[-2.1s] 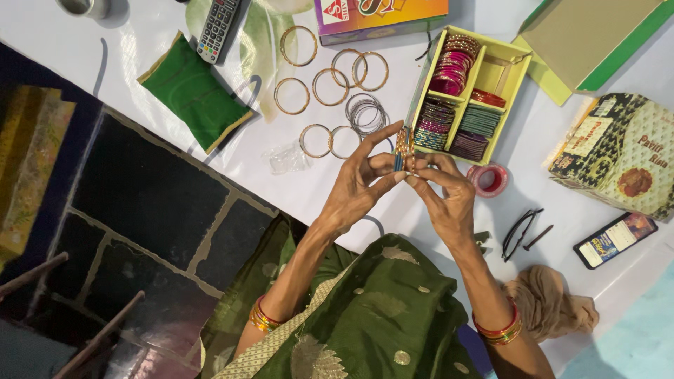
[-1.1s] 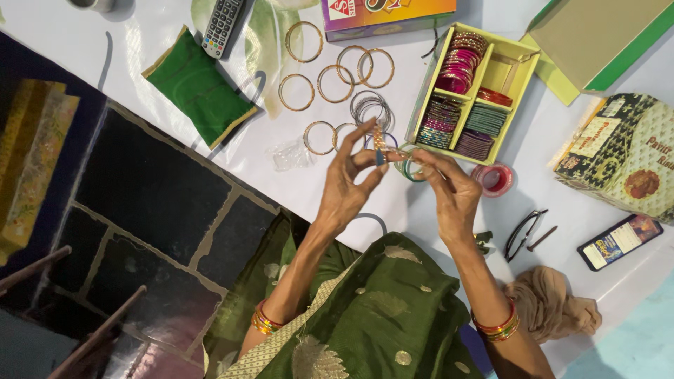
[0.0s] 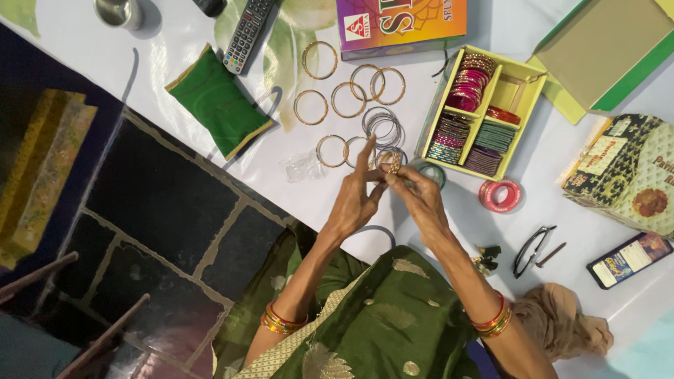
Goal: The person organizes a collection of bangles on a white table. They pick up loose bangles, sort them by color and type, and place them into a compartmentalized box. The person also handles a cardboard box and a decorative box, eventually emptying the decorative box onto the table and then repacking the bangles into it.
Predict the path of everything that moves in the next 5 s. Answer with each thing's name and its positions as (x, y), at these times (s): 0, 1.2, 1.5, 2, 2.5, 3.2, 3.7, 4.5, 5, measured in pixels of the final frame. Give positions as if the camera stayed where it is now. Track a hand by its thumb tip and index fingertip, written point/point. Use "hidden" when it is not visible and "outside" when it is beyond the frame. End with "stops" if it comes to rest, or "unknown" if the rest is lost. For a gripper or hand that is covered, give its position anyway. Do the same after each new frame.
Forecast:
blue and gold bangle stack: (392, 163) (420, 159) (418, 166) (415, 166) (416, 168) (418, 167) (430, 164) (439, 158) (443, 170)
gold bangle: (319, 60) (319, 60) (319, 60) (319, 60) (316, 57) (367, 77) (372, 97) hidden hidden
gold bangle: (311, 107) (329, 103) (347, 105) (330, 107) (311, 56) hidden hidden hidden hidden
gold bangle: (349, 99) (349, 99) (349, 99) (331, 106) hidden hidden hidden hidden hidden
left hand: (390, 186)/(371, 135) (335, 122)/(331, 118) (348, 130)/(345, 117) (334, 116)/(330, 118) (312, 77)/(312, 69) (362, 106)/(370, 93) (366, 120)/(358, 113) (430, 178)/(427, 168) (428, 178)/(422, 171)
right hand: (390, 182)/(384, 174) (414, 175)/(411, 160) (413, 186)/(408, 170) (409, 186)/(404, 169) (411, 187)/(407, 173) (415, 186)/(410, 169) (424, 185)/(419, 166) (430, 187)/(435, 164) (432, 189)/(435, 169)

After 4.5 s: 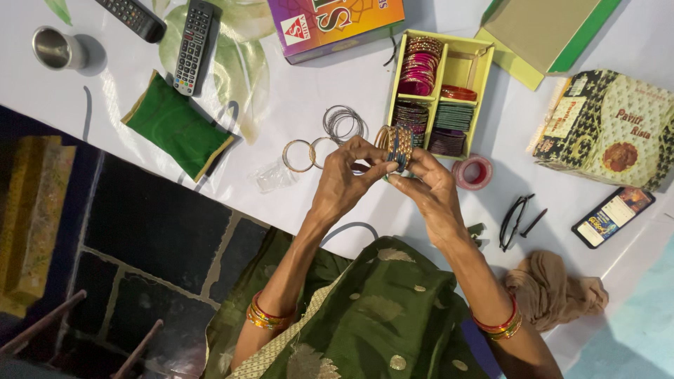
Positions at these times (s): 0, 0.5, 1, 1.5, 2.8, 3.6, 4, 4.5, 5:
blue and gold bangle stack: (398, 146) (406, 158) (421, 156) (414, 159) (419, 160) (420, 162) (417, 171) (427, 150) (471, 68)
gold bangle: (298, 156) (298, 156) (300, 155) (319, 140) hidden hidden hidden hidden hidden
left hand: (392, 168)/(389, 158) (391, 168)/(388, 161) (308, 168)/(302, 163) (328, 154)/(321, 155) (399, 181)/(396, 177) (407, 191)/(397, 151) (420, 204)/(421, 137) (416, 189)/(405, 134) (377, 169)/(378, 157)
right hand: (393, 178)/(396, 153) (396, 179)/(398, 158) (407, 174)/(410, 162) (404, 175)/(403, 161) (412, 176)/(409, 162) (411, 180)/(406, 168) (404, 189)/(402, 182) (422, 170)/(418, 161) (466, 90)/(480, 71)

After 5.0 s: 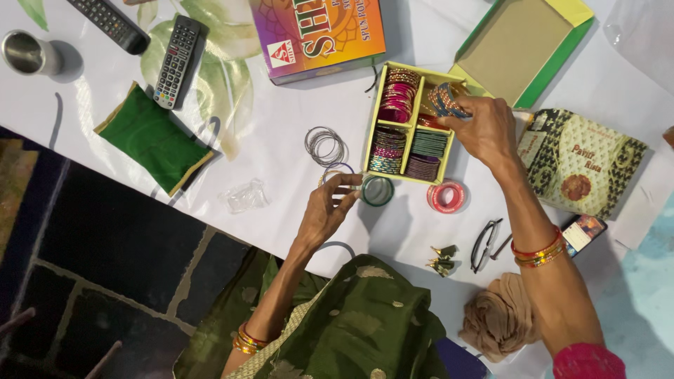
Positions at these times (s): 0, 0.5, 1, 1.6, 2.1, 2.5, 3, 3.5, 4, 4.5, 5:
thin silver bangles: (325, 146) (325, 146) (325, 146) (325, 146) (325, 146) (325, 146) (325, 146) (325, 146) (303, 152) (322, 165) (343, 175)
left hand: (358, 193)/(359, 181) (364, 191)/(363, 182) (363, 192)/(363, 182) (362, 193)/(363, 183) (361, 193)/(362, 183) (359, 194)/(360, 184) (342, 187)/(343, 176) (307, 171)/(318, 151) (304, 171)/(306, 160) (332, 177)/(325, 162) (358, 193)/(352, 165)
right hand: (441, 121)/(453, 103) (438, 126)/(437, 104) (437, 125)/(440, 96) (438, 107)/(437, 102) (436, 124)/(436, 98) (437, 124)/(439, 98) (445, 104)/(444, 81) (431, 162)/(425, 151) (474, 171)/(472, 163) (470, 184)/(470, 176) (433, 212)/(464, 180)

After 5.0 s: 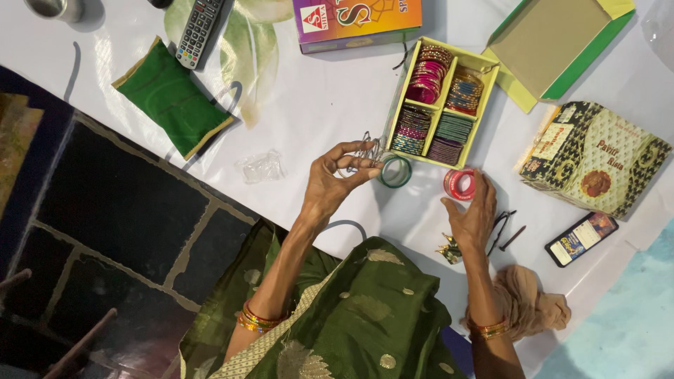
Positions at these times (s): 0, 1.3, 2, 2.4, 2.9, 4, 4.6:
red bangle stack: (461, 183) (476, 77) (468, 72) (467, 71) (465, 69) (469, 69) (522, 79)
thin silver bangles: (363, 154) (305, 135) stops
left hand: (377, 174)/(371, 145) (308, 146)/(312, 135) (334, 136)/(333, 114) (415, 130)/(429, 109) (432, 115)/(441, 102) (444, 109)/(457, 86) (446, 117)/(469, 75)
right hand: (443, 201)/(478, 170) (472, 92)/(485, 69) (459, 85)/(466, 55) (468, 86)/(485, 65) (466, 83)/(479, 64) (472, 78)/(486, 61) (538, 91)/(549, 80)

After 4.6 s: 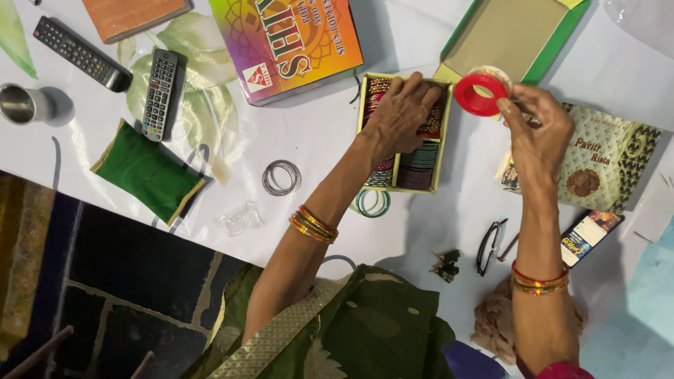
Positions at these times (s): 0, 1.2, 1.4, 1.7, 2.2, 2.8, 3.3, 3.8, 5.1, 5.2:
blue and gold bangle stack: (432, 119) hidden hidden hidden hidden hidden hidden hidden (409, 130) (409, 130)
red bangle stack: (481, 93) (460, 89) (445, 89) (432, 88) (422, 88) (425, 86) (416, 86) (418, 86) (409, 110) (409, 110)
left hand: (418, 136)/(433, 91) (428, 125)/(427, 103) (429, 123)/(429, 101) (430, 125)/(431, 105) (420, 132)/(427, 108) (418, 133)/(426, 109) (418, 134)/(425, 111) (415, 132)/(421, 105) (322, 232)/(326, 217) (316, 230)/(320, 217)
right hand: (502, 103)/(511, 89) (466, 102)/(481, 84) (447, 105)/(461, 82) (434, 102)/(438, 84) (427, 95)/(419, 73) (432, 102)/(436, 82) (423, 98)/(420, 84) (426, 116)/(432, 91) (439, 187)/(443, 163) (444, 190)/(447, 168)

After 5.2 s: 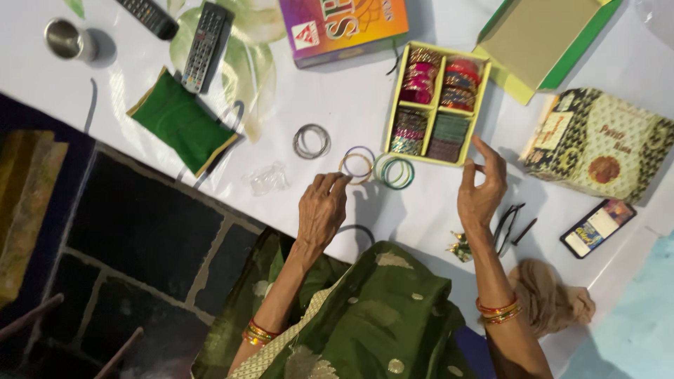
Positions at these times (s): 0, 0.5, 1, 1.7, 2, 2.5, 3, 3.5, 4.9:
light green bangles: (394, 172) (394, 172) (393, 173) (391, 180) (385, 177) (374, 173) (372, 171) (368, 171) (421, 95)
dark green bangle: hidden (396, 169) (395, 174) hidden hidden hidden (392, 181) (402, 186) (400, 183)
gold bangle: (356, 168) (356, 168) (355, 164) (371, 169) (377, 177) (364, 174) (365, 172) (358, 171) (345, 165)
left hand: (342, 191)/(347, 177) (325, 191)/(328, 184) (353, 185)/(356, 174) (370, 186)/(370, 183) (379, 190)/(379, 179) (380, 191)/(376, 181) (378, 188)/(375, 187) (371, 185)/(370, 184) (354, 174)/(357, 172)
right hand: (470, 162)/(477, 139) (399, 197)/(396, 188) (387, 193)/(392, 188) (396, 188)/(393, 189) (391, 188)/(388, 184) (386, 190)/(385, 178) (392, 193)/(399, 180) (391, 196)/(395, 187) (434, 98)/(437, 91)

